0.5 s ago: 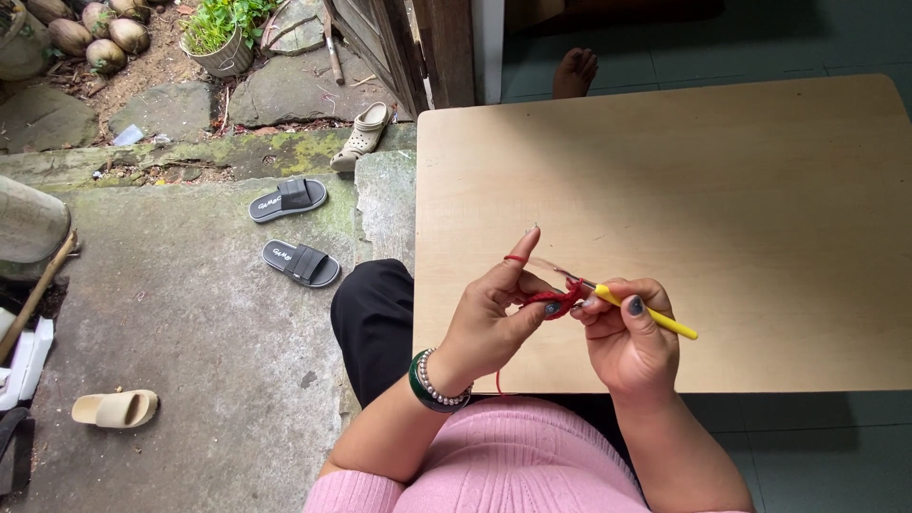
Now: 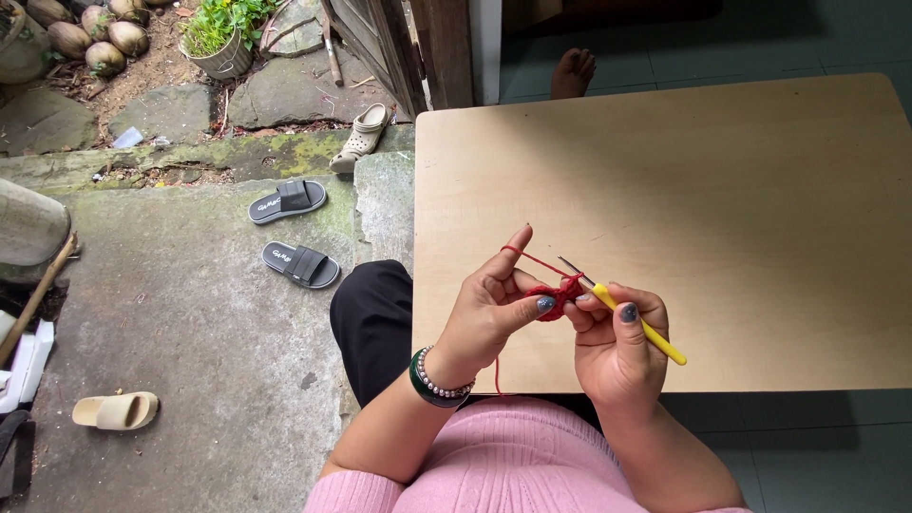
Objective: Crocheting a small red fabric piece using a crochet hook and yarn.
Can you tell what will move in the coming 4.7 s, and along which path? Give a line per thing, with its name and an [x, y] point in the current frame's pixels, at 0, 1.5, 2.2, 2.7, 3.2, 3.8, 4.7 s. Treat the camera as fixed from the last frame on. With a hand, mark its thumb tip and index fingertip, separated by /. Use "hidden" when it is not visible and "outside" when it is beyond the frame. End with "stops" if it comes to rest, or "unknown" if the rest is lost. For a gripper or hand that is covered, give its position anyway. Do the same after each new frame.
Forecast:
yellow-handled crochet hook: [626, 312] [640, 309] [632, 350] [586, 371] [636, 354] [612, 308] [616, 305]
small red crocheted piece with yarn: [557, 298] [547, 318] [545, 299] [542, 325] [524, 307] [536, 308] [538, 304]
left hand: [552, 304]/[529, 232] [548, 318]/[557, 245] [540, 304]/[539, 233] [539, 323]/[555, 290] [520, 307]/[506, 309] [548, 311]/[551, 261] [556, 336]/[526, 228]
right hand: [629, 309]/[618, 293] [642, 310]/[615, 312] [600, 330]/[588, 318] [567, 370]/[560, 356] [615, 351]/[594, 344] [612, 297]/[589, 294] [604, 296]/[583, 289]

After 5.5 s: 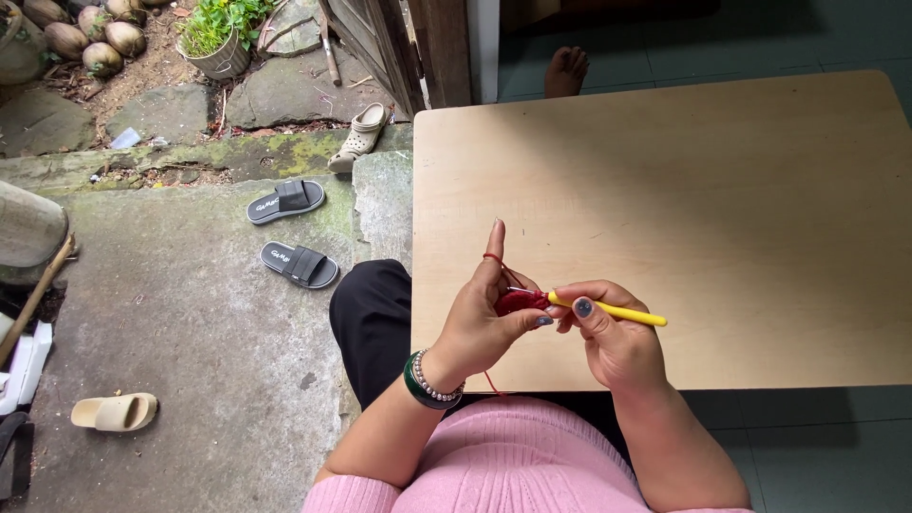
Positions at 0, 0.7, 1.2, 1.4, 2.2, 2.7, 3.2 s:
yellow-handled crochet hook: [594, 306] [571, 342] [611, 327] [599, 318] [560, 348] [603, 312] [594, 301]
small red crocheted piece with yarn: [523, 302] [475, 299] [539, 351] [553, 366] [496, 379] [534, 303] [532, 304]
left hand: [542, 316]/[494, 228] [426, 342]/[448, 220] [431, 377]/[504, 217] [450, 345]/[547, 215] [443, 285]/[489, 210] [540, 309]/[524, 233] [543, 306]/[487, 215]
right hand: [577, 301]/[560, 289] [537, 341]/[516, 320] [615, 332]/[593, 325] [611, 318]/[589, 323] [558, 356]/[534, 350] [583, 309]/[570, 299] [580, 294]/[561, 284]

